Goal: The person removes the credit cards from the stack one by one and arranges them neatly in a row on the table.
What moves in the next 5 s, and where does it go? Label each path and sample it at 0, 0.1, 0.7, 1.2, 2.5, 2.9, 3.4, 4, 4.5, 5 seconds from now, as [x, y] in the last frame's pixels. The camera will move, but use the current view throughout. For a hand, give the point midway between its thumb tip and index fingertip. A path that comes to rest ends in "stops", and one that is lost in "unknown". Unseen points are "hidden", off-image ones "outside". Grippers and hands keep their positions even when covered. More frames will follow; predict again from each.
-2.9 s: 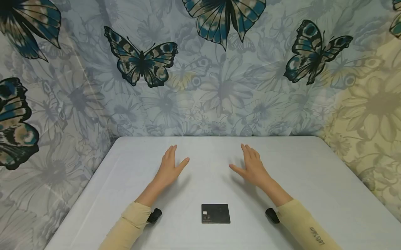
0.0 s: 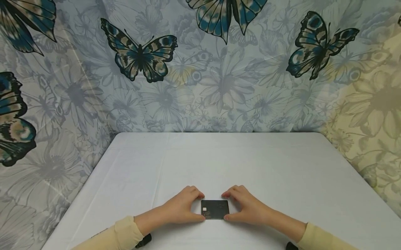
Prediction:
black VIP card: [215, 209] [215, 209] [215, 209] [215, 209] [213, 189] [212, 184] [210, 178] [197, 166] [182, 161] [173, 157]
left hand: [210, 209] [210, 210] [210, 212] [210, 210] [208, 191] [206, 186] [205, 180] [191, 167] [178, 162] [169, 159]
right hand: [228, 208] [228, 209] [229, 212] [229, 211] [228, 192] [227, 187] [225, 181] [210, 167] [196, 162] [185, 158]

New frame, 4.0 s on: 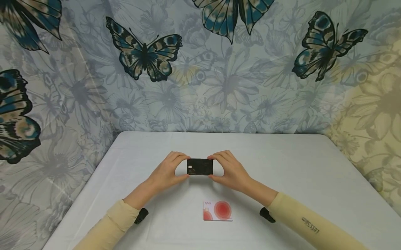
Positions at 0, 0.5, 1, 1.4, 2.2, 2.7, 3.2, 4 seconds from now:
black VIP card: [200, 167] [185, 161] [176, 157] [171, 157] [168, 156] stops
left hand: [195, 168] [181, 162] [172, 159] [168, 158] [165, 157] [165, 157] [165, 157] [169, 156]
right hand: [214, 168] [199, 162] [188, 159] [182, 158] [179, 157] [179, 157] [179, 157] [187, 156]

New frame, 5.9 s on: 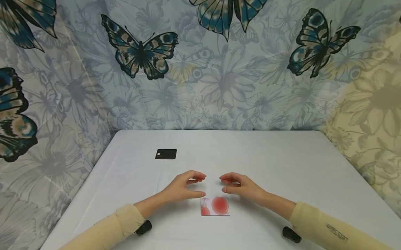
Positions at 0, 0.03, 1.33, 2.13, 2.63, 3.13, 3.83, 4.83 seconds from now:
white card with red circles: [215, 206] [215, 206] [215, 205] [215, 206] [215, 206] [214, 201] [213, 194] [203, 174]
left hand: [210, 186] [210, 187] [212, 207] [212, 209] [212, 209] [211, 203] [211, 197] [200, 176]
right hand: [227, 185] [228, 185] [228, 207] [228, 209] [228, 209] [228, 203] [227, 197] [215, 177]

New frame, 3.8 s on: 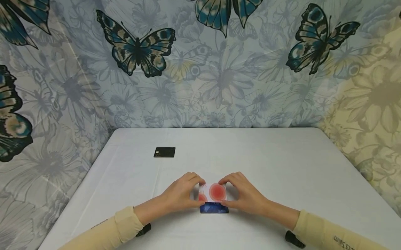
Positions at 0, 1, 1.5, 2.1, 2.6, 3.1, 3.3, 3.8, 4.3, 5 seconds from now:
white card with red circles: [212, 192] [202, 172] [193, 161] [188, 154] [186, 152] stops
left hand: [210, 195] [199, 174] [192, 163] [187, 156] [185, 153] stops
right hand: [226, 195] [214, 175] [206, 163] [200, 155] [198, 153] stops

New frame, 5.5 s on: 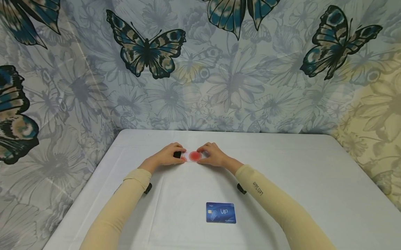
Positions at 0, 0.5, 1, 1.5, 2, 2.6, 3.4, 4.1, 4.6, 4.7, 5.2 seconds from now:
left hand: [190, 156] [190, 156] [189, 155] [191, 156] [199, 162] [212, 174] [220, 200] [220, 212] [219, 214] stops
right hand: [203, 157] [203, 157] [204, 157] [211, 158] [220, 163] [229, 176] [236, 195] [235, 210] [235, 216] stops

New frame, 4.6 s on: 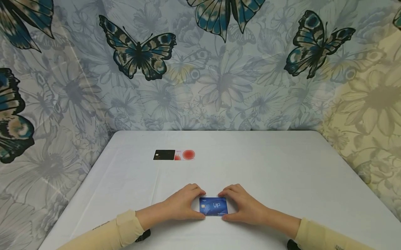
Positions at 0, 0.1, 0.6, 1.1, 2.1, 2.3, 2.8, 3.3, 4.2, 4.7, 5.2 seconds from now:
blue VIP card: [214, 206] [214, 206] [214, 207] [213, 207] [213, 197] [213, 194] [213, 190] [214, 180] [212, 163] [210, 157] [208, 154]
left hand: [211, 208] [211, 208] [211, 209] [211, 209] [210, 199] [211, 196] [211, 191] [212, 181] [210, 163] [209, 158] [206, 155]
right hand: [226, 208] [226, 209] [226, 209] [226, 209] [225, 201] [225, 198] [225, 193] [226, 183] [223, 164] [221, 159] [219, 155]

